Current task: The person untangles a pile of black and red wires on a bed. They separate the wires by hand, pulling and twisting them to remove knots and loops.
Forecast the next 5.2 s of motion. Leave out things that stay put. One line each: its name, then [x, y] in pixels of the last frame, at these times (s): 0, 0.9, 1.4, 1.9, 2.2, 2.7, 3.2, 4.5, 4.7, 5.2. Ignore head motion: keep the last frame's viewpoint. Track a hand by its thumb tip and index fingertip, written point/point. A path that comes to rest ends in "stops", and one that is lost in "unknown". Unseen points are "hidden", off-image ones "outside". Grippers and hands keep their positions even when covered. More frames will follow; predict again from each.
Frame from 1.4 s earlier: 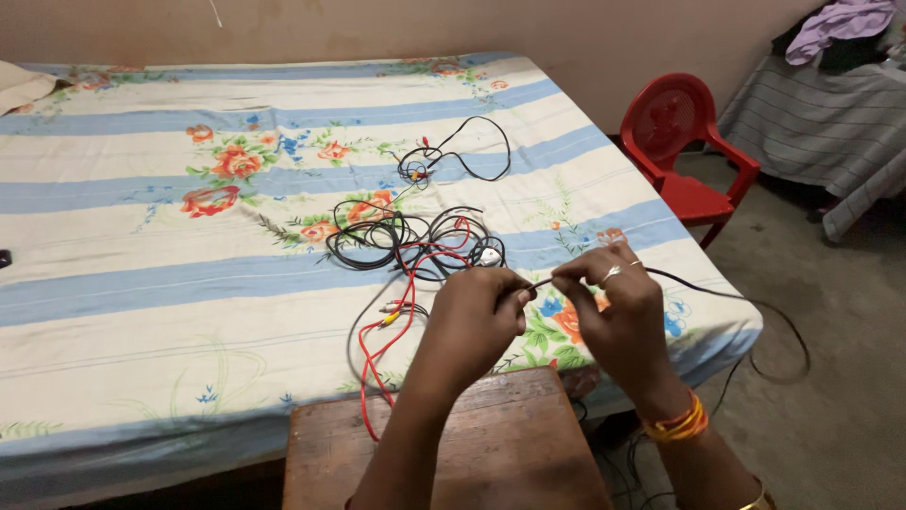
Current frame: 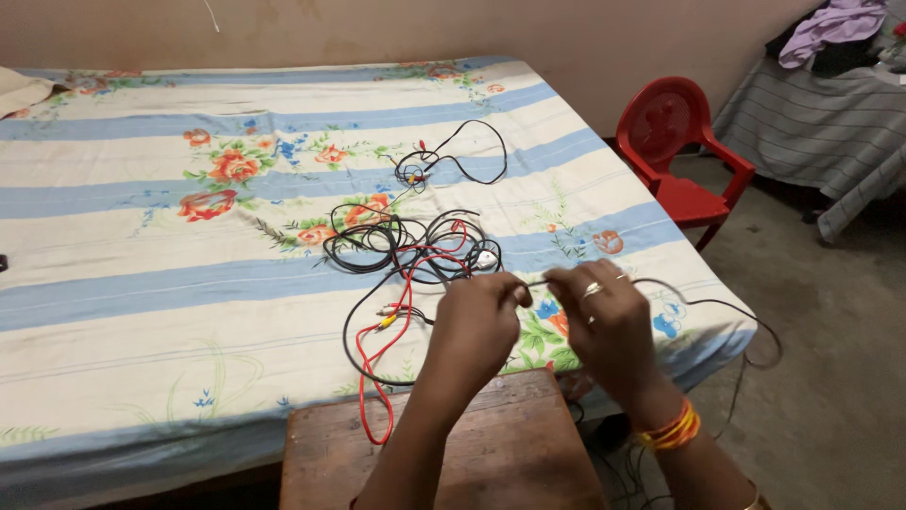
long black wire: [537, 283] [538, 285] [535, 313] [542, 297] [535, 289] [530, 287] [533, 299] [545, 286] [528, 280] [533, 289]
left hand: [513, 297]/[523, 301] [519, 295]/[507, 302] [527, 308]/[518, 313] [532, 294]/[524, 300] [517, 294]/[513, 299] [494, 301]/[510, 286] [506, 306]/[525, 303] [516, 301]/[530, 299] [499, 293]/[508, 285] [521, 296]/[525, 297]
right hand: [554, 287]/[556, 278] [550, 281]/[562, 283] [536, 323]/[554, 320] [556, 300]/[562, 300] [550, 295]/[563, 293] [545, 298]/[556, 304] [538, 299]/[544, 295] [562, 275]/[571, 287] [540, 297]/[552, 295] [538, 292]/[546, 289]

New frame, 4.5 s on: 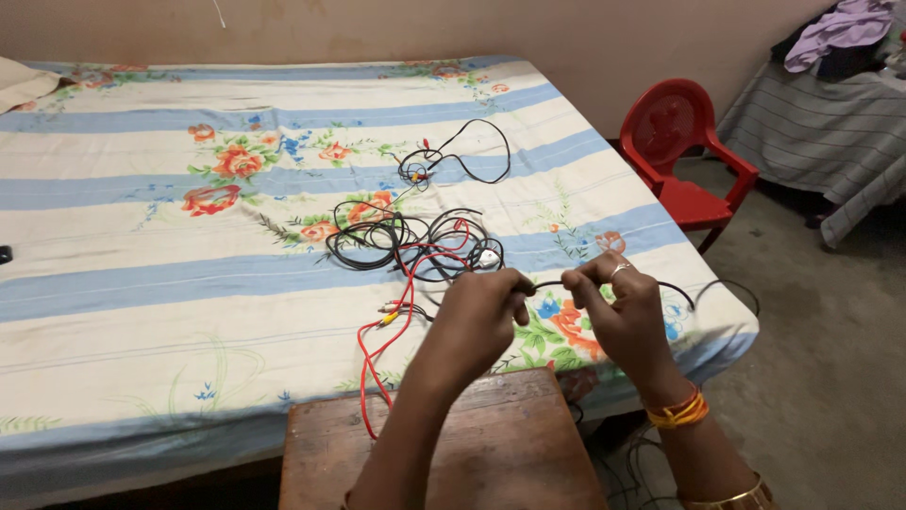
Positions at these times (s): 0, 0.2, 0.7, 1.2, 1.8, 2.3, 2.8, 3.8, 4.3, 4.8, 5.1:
long black wire: [548, 283] [531, 277] [535, 286] [530, 277] [545, 278] [536, 288] [537, 285] [532, 284] [530, 282] [522, 287] [536, 297]
left hand: [518, 298]/[532, 296] [502, 290]/[511, 282] [524, 293]/[528, 295] [510, 273]/[502, 282] [532, 285]/[529, 288] [520, 290]/[520, 291] [519, 294]/[512, 292] [520, 292]/[513, 298] [506, 295]/[516, 300] [502, 287]/[506, 292] [520, 311]/[521, 315]
right hand: [565, 273]/[573, 285] [542, 295]/[555, 293] [541, 290]/[549, 287] [547, 284]/[560, 295] [563, 277]/[573, 285] [543, 295]/[546, 293] [544, 285]/[552, 289] [542, 287]/[547, 289] [548, 281]/[551, 280] [535, 287]/[547, 298] [540, 289]/[543, 304]

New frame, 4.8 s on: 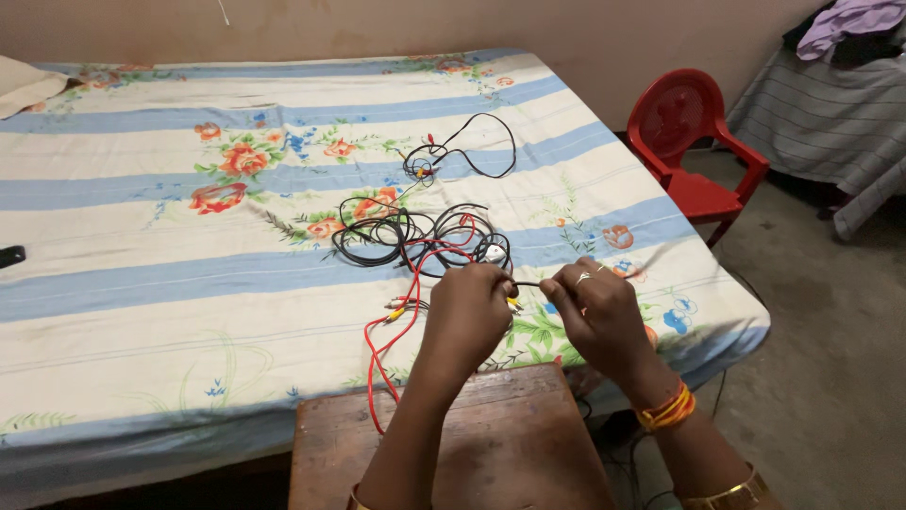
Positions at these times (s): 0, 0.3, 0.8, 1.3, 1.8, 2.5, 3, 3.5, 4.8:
long black wire: [528, 283] [542, 293] [534, 298] [531, 293] [530, 286] [522, 301] [526, 309] [528, 294] [534, 285]
left hand: [507, 283]/[512, 289] [526, 307]/[526, 312] [512, 335]/[533, 315] [506, 324]/[519, 309] [498, 300]/[516, 289] [500, 307]/[517, 300] [509, 330]/[520, 322] [499, 304]/[512, 300] [518, 290]/[522, 291]
right hand: [541, 283]/[553, 294] [546, 285]/[549, 300] [537, 295]/[535, 295] [539, 292]/[541, 290] [545, 287]/[547, 287] [530, 301]/[540, 296] [531, 314]/[537, 310] [541, 296]/[550, 300] [544, 291]/[547, 291]

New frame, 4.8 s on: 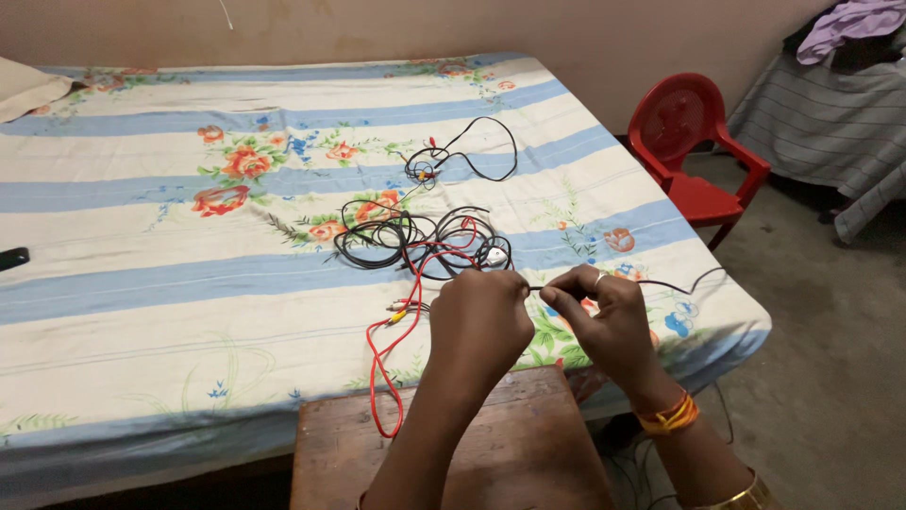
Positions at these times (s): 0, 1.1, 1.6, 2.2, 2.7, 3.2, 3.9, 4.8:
long black wire: [535, 288] [533, 285] [542, 272] [547, 278] [545, 278] [539, 278] [549, 276] [560, 265]
left hand: [519, 293]/[523, 293] [518, 311]/[519, 302] [509, 264]/[506, 242] [529, 273]/[493, 244] [522, 270]/[486, 237] [508, 265]/[479, 243] [529, 264]/[532, 256] [531, 295]/[514, 303]
right hand: [545, 293]/[548, 293] [541, 289]/[550, 291] [568, 276]/[571, 279] [562, 284]/[562, 281] [561, 285]/[560, 283] [559, 284]/[561, 281] [563, 282]/[563, 278] [623, 246]/[617, 240]

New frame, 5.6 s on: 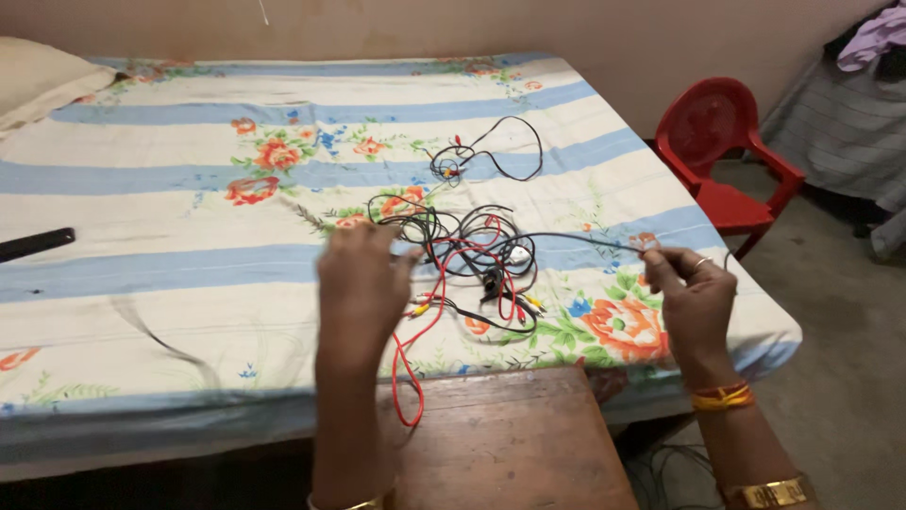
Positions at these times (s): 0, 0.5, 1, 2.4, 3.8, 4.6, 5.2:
long black wire: [573, 235] [565, 286] [570, 286] [555, 274] [553, 289] [557, 286] [565, 294]
left hand: [421, 247]/[400, 232] [560, 285]/[554, 286] [550, 286]/[544, 289] [534, 278]/[534, 282] [541, 290]/[536, 295] [551, 283]/[532, 294] [555, 299]/[554, 304]
right hand: [650, 256]/[644, 255] [575, 289]/[575, 284] [588, 289]/[587, 295] [581, 285]/[574, 278] [560, 293]/[579, 305] [565, 289]/[589, 310] [577, 293]/[576, 294]

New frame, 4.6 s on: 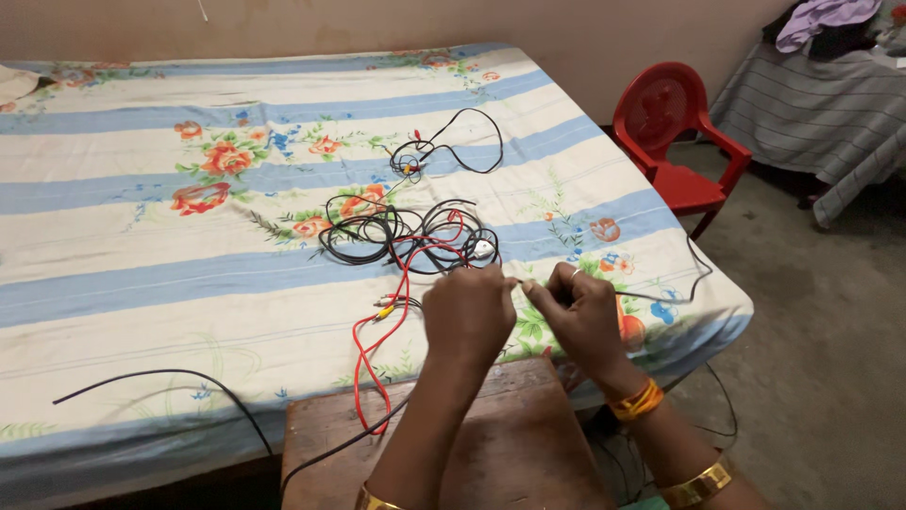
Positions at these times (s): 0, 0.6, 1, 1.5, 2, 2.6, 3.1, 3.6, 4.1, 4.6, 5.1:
long black wire: [520, 280] [526, 289] [529, 298] [470, 255] [477, 264] [491, 251] [478, 250] [490, 243] [486, 230] [476, 226] [468, 238]
left hand: [512, 278]/[495, 291] [517, 295]/[516, 300] [516, 302]/[513, 308] [456, 267]/[450, 279] [461, 265]/[456, 275] [472, 254]/[475, 262] [461, 247]/[448, 251] [479, 252]/[484, 261] [461, 247]/[473, 231] [473, 227]/[479, 244] [455, 238]/[451, 245]
right hand: [527, 283]/[552, 302] [538, 287]/[538, 288] [534, 299]/[542, 306] [490, 259]/[486, 251] [479, 252]/[483, 266] [501, 241]/[503, 255] [483, 253]/[486, 245] [496, 240]/[491, 245] [498, 233]/[500, 228] [497, 216]/[482, 226] [479, 237]/[485, 231]

